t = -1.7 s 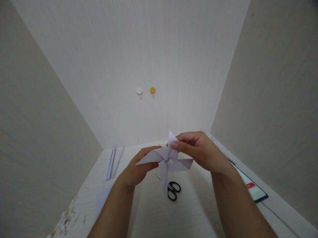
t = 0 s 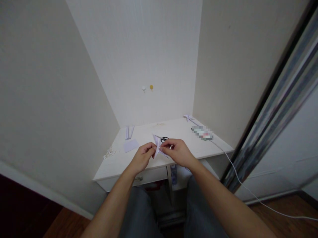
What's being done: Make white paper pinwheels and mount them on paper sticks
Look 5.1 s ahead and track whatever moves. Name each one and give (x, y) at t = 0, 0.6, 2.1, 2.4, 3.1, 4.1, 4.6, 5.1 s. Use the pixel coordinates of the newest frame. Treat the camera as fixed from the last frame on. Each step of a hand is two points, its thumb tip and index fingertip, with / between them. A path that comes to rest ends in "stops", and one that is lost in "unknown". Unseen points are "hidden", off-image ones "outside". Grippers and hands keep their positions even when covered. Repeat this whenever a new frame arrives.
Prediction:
white paper pinwheel head: (158, 145) (154, 130) (156, 127) (156, 127) (160, 123) stops
rolled paper stick: (128, 132) (128, 132) hidden (129, 133) (149, 130) (153, 129) stops
left hand: (157, 147)/(155, 155) (154, 131)/(153, 134) unknown
right hand: (160, 148)/(159, 150) (155, 132)/(155, 132) (157, 129)/(157, 130) (157, 129)/(158, 130) (161, 123)/(161, 124) stops

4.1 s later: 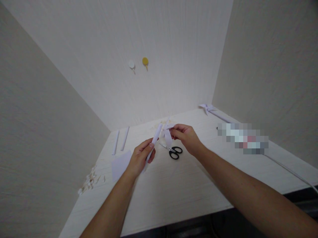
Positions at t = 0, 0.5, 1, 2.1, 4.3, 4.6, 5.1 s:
white paper pinwheel head: (168, 134) (168, 134) (167, 132) (138, 124) hidden (195, 112) (195, 112)
rolled paper stick: (154, 143) (155, 140) (156, 140) (153, 150) hidden (203, 123) (203, 123)
left hand: (154, 143)/(159, 139) (155, 144)/(156, 137) (157, 144)/(159, 139) (144, 140)/(147, 140) (155, 149)/(156, 148) (155, 149)/(156, 148) (158, 153)/(156, 147)
right hand: (168, 132)/(171, 134) (166, 132)/(169, 134) (166, 132)/(169, 134) (153, 158)/(161, 161) unknown

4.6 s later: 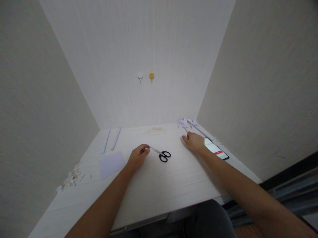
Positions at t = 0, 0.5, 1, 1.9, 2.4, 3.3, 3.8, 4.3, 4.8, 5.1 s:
white paper square: (112, 165) (112, 165) (112, 163) (115, 160) (115, 162) (124, 159) (138, 155) (141, 158) (145, 153) (141, 136)
white paper square: hidden hidden hidden hidden hidden hidden (134, 157) (138, 156) (131, 163) (129, 166)
left hand: (150, 150)/(150, 150) (151, 154)/(149, 149) (108, 175)/(109, 165) (119, 166)/(115, 152) (119, 167)/(117, 153) (125, 153)/(128, 156) (136, 146)/(143, 152) (139, 151)/(134, 144) (124, 151)/(121, 150) (121, 137)/(120, 139)
right hand: (184, 139)/(187, 137) (163, 155)/(166, 156) (162, 156)/(166, 157) (162, 155)/(166, 156) (163, 155)/(167, 156) (150, 155)/(154, 157) (140, 150)/(142, 151) (140, 152)/(143, 155) (150, 151)/(151, 152) (148, 132)/(151, 135)

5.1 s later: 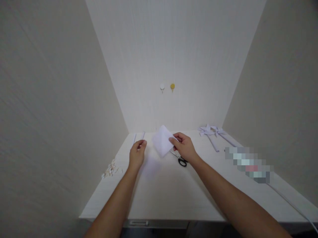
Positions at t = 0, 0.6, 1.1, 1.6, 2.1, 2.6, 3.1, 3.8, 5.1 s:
white paper square: (163, 141) (168, 109) (177, 113) (170, 126) (167, 124) (173, 125) (175, 126) (175, 126) (172, 118)
left hand: (146, 140)/(146, 142) (162, 110)/(159, 109) (157, 114)/(160, 109) (163, 114)/(162, 117) (163, 116)/(163, 117) (171, 119)/(177, 121) (173, 118)/(176, 122) (172, 120)/(174, 123) (165, 112)/(165, 113)
right hand: (170, 138)/(171, 141) (182, 110)/(184, 113) (187, 116)/(185, 114) (181, 128)/(177, 126) (175, 130)/(174, 130) (179, 120)/(178, 120) (179, 120)/(179, 121) (180, 120)/(180, 119) (183, 115)/(186, 114)

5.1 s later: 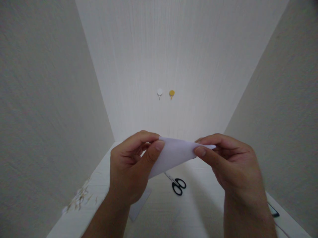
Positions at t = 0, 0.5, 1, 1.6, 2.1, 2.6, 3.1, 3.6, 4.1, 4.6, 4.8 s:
white paper square: (174, 153) (175, 153) (176, 152) (179, 150) (182, 142) (172, 135) (171, 148) (177, 160) (181, 148) (182, 145) (181, 145)
left hand: (162, 141)/(164, 144) (164, 145)/(166, 147) (167, 142)/(165, 144) (167, 142)/(164, 144) (170, 141)/(166, 145) (159, 135)/(156, 139) (168, 144)/(167, 145) (176, 151)/(175, 154) (174, 149)/(171, 149) (180, 150)/(183, 146) (178, 150)/(183, 144)
right hand: (191, 149)/(197, 146) (188, 150)/(193, 148) (185, 150)/(188, 148) (206, 134)/(198, 149) (177, 148)/(171, 147) (173, 148)/(173, 159) (174, 149)/(172, 157) (185, 140)/(183, 146) (198, 131)/(194, 137) (202, 131)/(197, 135) (202, 131)/(198, 136)

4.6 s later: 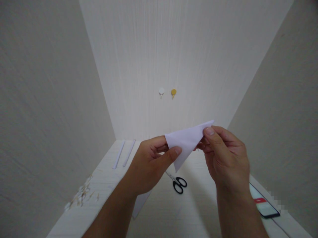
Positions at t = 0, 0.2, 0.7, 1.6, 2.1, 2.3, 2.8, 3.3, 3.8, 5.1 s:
white paper square: (185, 143) (184, 143) (185, 144) (188, 150) (173, 132) (169, 130) (171, 129) (179, 133) (184, 144) (179, 142)
left hand: (183, 148)/(186, 144) (181, 147)/(186, 142) (178, 143)/(182, 152) (184, 151)/(186, 155) (168, 137)/(167, 151) (165, 136)/(163, 150) (166, 136)/(165, 146) (173, 139)/(173, 144) (167, 139)/(170, 134) (171, 143)/(170, 143)
right hand: (206, 129)/(200, 133) (205, 129)/(201, 134) (200, 132)/(196, 135) (203, 132)/(197, 143) (174, 150)/(175, 163) (170, 158)/(176, 166) (177, 146)/(175, 155) (183, 140)/(181, 150) (190, 139)/(188, 128) (181, 142)/(180, 148)

